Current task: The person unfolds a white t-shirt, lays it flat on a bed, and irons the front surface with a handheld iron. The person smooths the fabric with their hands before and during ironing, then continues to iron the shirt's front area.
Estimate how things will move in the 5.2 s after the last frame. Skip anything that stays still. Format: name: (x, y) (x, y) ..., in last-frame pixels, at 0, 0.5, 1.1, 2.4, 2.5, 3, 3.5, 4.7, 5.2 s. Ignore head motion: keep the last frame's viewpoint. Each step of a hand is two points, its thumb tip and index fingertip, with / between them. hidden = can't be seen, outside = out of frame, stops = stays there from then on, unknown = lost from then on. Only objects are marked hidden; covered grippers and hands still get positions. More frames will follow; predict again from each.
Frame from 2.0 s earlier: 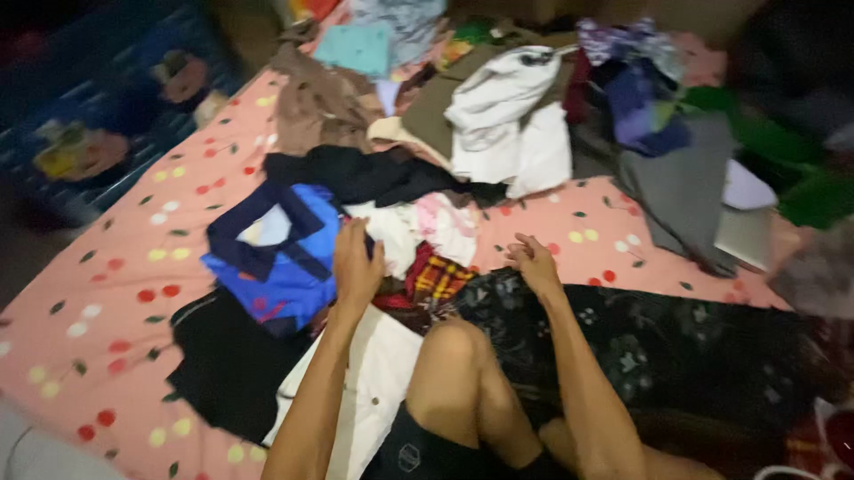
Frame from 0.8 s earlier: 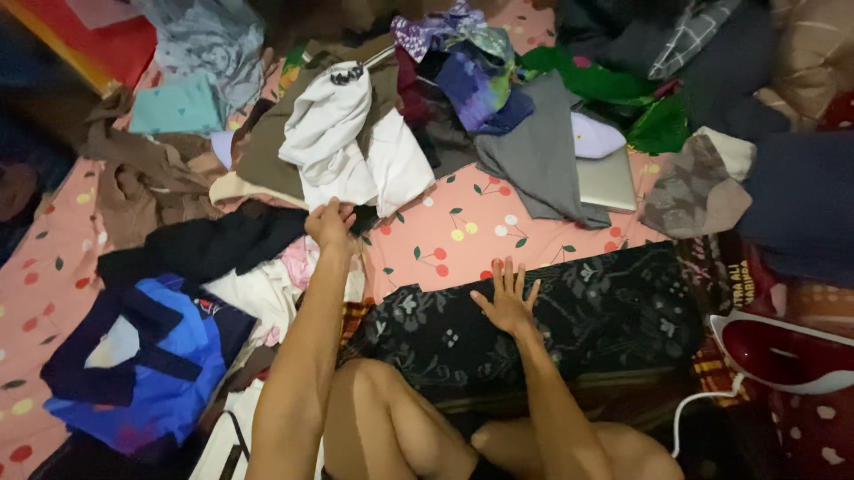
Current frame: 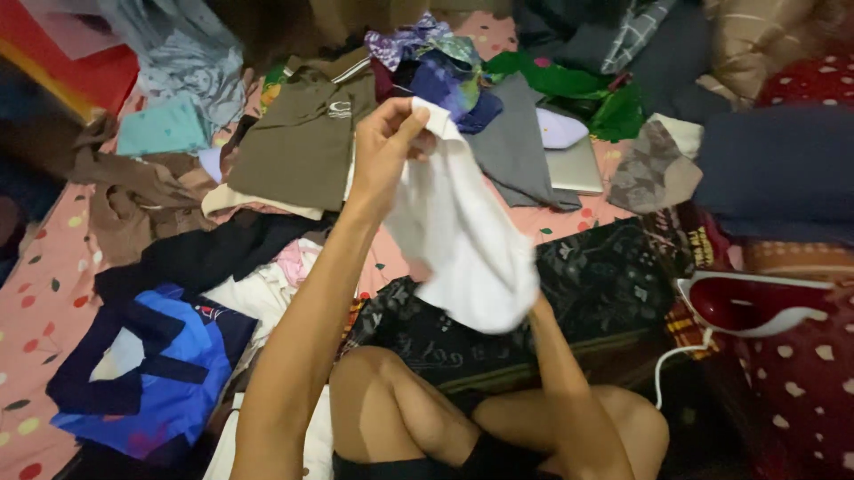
white t-shirt with black print: (460, 220) (483, 231) (491, 241) (510, 278) (495, 278) (502, 296) (530, 281) (567, 240) (576, 262)
left hand: (424, 112)/(427, 109) (494, 113)/(496, 113) (493, 128)/(495, 131) (454, 233)/(463, 237) (462, 229)/(471, 231) (456, 249)/(467, 273) (468, 279)/(473, 263) (430, 155)/(439, 130) (478, 187)/(478, 197)
right hand: (482, 268)/(494, 258) (573, 231)/(560, 235) (534, 267)/(538, 252) (589, 264)/(611, 234) (551, 304)/(563, 269) (566, 272)/(566, 279) (610, 253)/(606, 253) (776, 227)/(764, 224) (781, 200)/(785, 216)

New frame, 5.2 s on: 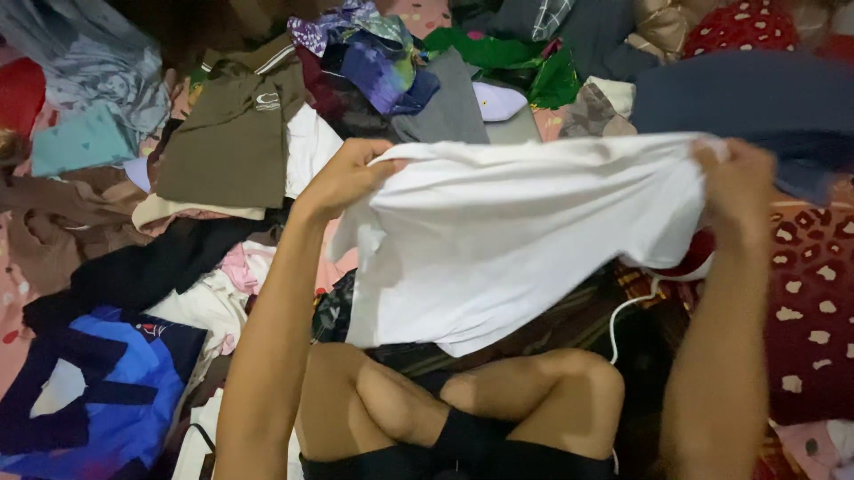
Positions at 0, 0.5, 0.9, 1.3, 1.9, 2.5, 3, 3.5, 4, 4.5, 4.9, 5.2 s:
white t-shirt with black print: (507, 227) (578, 184) (513, 247) (477, 222) (480, 210) (469, 211) (472, 214) (472, 221) (467, 226) (470, 201) (473, 103) (474, 183)
left hand: (402, 164)/(404, 173) (440, 153)/(438, 161) (439, 236)/(435, 246) (413, 193)/(421, 199) (401, 265)/(395, 270) (346, 244)/(363, 245) (388, 258)/(385, 258) (363, 240)/(375, 246) (365, 241)/(367, 236) (298, 142)/(307, 129) (257, 35)/(273, 16) (351, 167)/(346, 173)
right hand: (696, 145)/(700, 160) (824, 21)/(822, 22) (592, 158)/(593, 157) (482, 141)/(487, 95) (503, 283)/(519, 268) (552, 274)/(556, 282) (550, 273)/(552, 277) (576, 273)/(574, 268) (561, 263)/(560, 263) (622, 164)/(615, 156) (699, 85)/(704, 57) (584, 190)/(584, 190)

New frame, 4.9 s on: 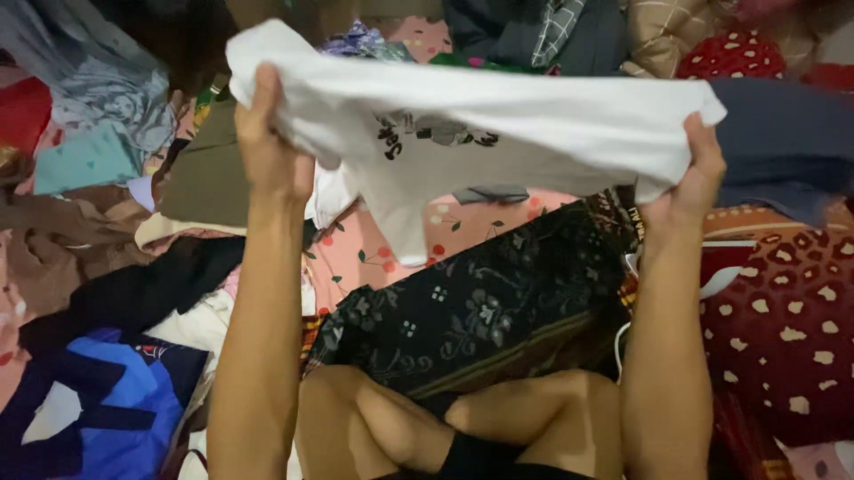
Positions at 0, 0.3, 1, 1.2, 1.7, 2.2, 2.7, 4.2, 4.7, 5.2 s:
white t-shirt with black print: (474, 133) (473, 207) (447, 173) (453, 179) (462, 195) (467, 171) (489, 144) (467, 179) (445, 230) (440, 242)
red and white iron: (717, 267) (717, 267) (717, 267) (717, 267) (717, 267) (717, 267) (717, 267) (623, 281) (625, 272) (627, 270)
left hand: (267, 70)/(282, 50) (352, 191)/(347, 197) (361, 112)/(361, 124) (372, 121)/(369, 144) (393, 153)/(391, 177) (381, 126)/(391, 135) (370, 128)/(356, 145) (387, 191)/(398, 186) (360, 272)/(365, 259) (376, 309)/(387, 302)
right hand: (690, 118)/(693, 91) (581, 213)/(580, 213) (547, 134)/(565, 127) (538, 134)/(552, 132) (537, 153)/(545, 159) (553, 144)/(569, 154) (591, 128)/(590, 132) (612, 283)/(629, 287) (613, 271)/(658, 274) (621, 267)/(642, 272)

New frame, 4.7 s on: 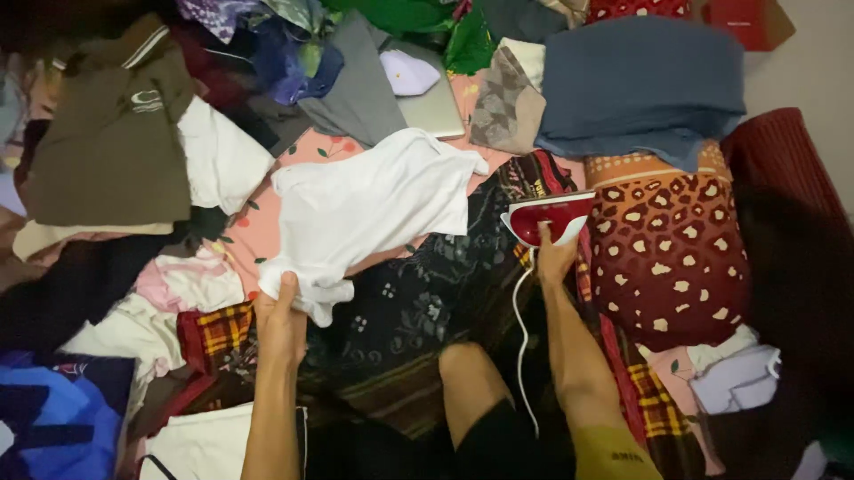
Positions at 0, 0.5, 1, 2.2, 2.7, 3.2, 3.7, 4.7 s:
white t-shirt with black print: (371, 213) (367, 227) (397, 227) (257, 474) (64, 336) (342, 364) (399, 265) hidden
left hand: (289, 270)/(293, 253) (311, 305)/(321, 293) (326, 289)/(343, 285) unknown
right hand: (538, 220)/(577, 219) (545, 217)/(563, 217) (543, 236)/(573, 233) (399, 407)/(397, 340) (554, 219)/(563, 190) (831, 94)/(780, 114) (845, 43)/(797, 27) outside

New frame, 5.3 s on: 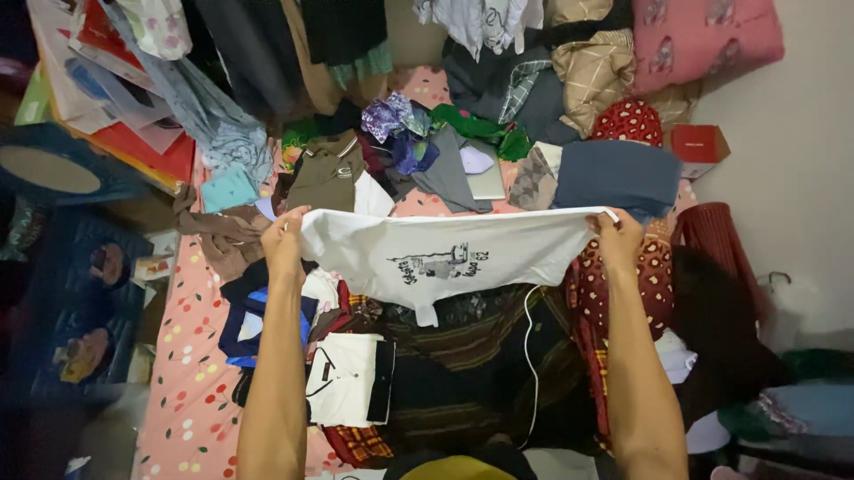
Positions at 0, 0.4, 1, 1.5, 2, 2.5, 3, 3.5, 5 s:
white t-shirt with black print: (444, 253) (442, 228) (440, 223) (446, 129) (440, 201) (437, 230) (437, 232) (443, 234) (435, 233)
left hand: (298, 214)/(304, 206) (286, 182)/(290, 177) (313, 186)/(315, 181) (293, 92)/(292, 85) (351, 238)/(352, 233) (361, 275)/(361, 272) (367, 269)/(364, 269) (392, 262)/(379, 249) (362, 255)/(362, 254)
right hand: (600, 215)/(597, 208) (612, 198)/(612, 199) (569, 199)/(570, 199) (597, 100)/(601, 107) (529, 226)/(532, 223) (518, 247)/(520, 250) (512, 244)/(515, 248) (495, 236)/(498, 237) (495, 240)/(496, 235)

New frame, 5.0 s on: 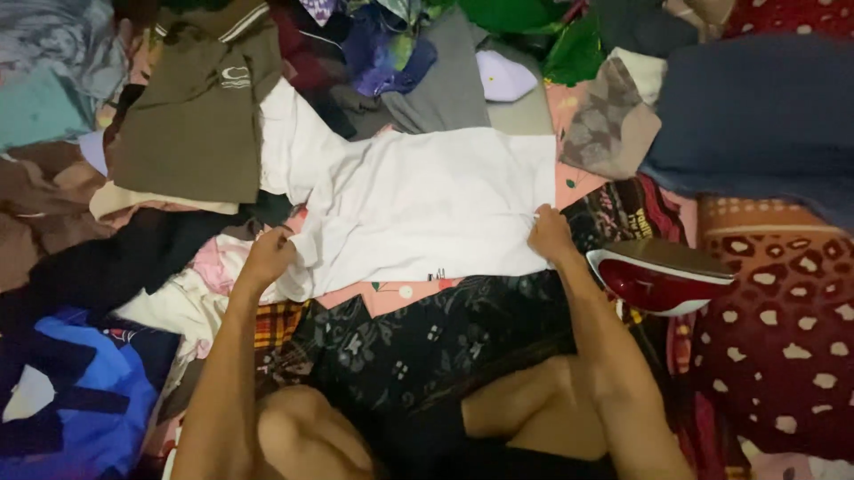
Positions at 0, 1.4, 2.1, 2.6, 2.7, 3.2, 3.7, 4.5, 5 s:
left hand: (292, 245)/(295, 243) (249, 235)/(255, 231) (292, 257)/(285, 245) (312, 283)/(300, 278) (306, 273)/(299, 270) (266, 278)/(274, 274) (250, 272)/(255, 262) (317, 261)/(331, 250) (348, 261)/(365, 246)
right hand: (536, 227)/(537, 218) (573, 222)/(572, 217) (555, 246)/(566, 239) (565, 254)/(568, 251) (568, 253)/(569, 250) (579, 258)/(580, 258) (589, 255)/(590, 253) (568, 260)/(576, 252) (558, 253)/(565, 239)

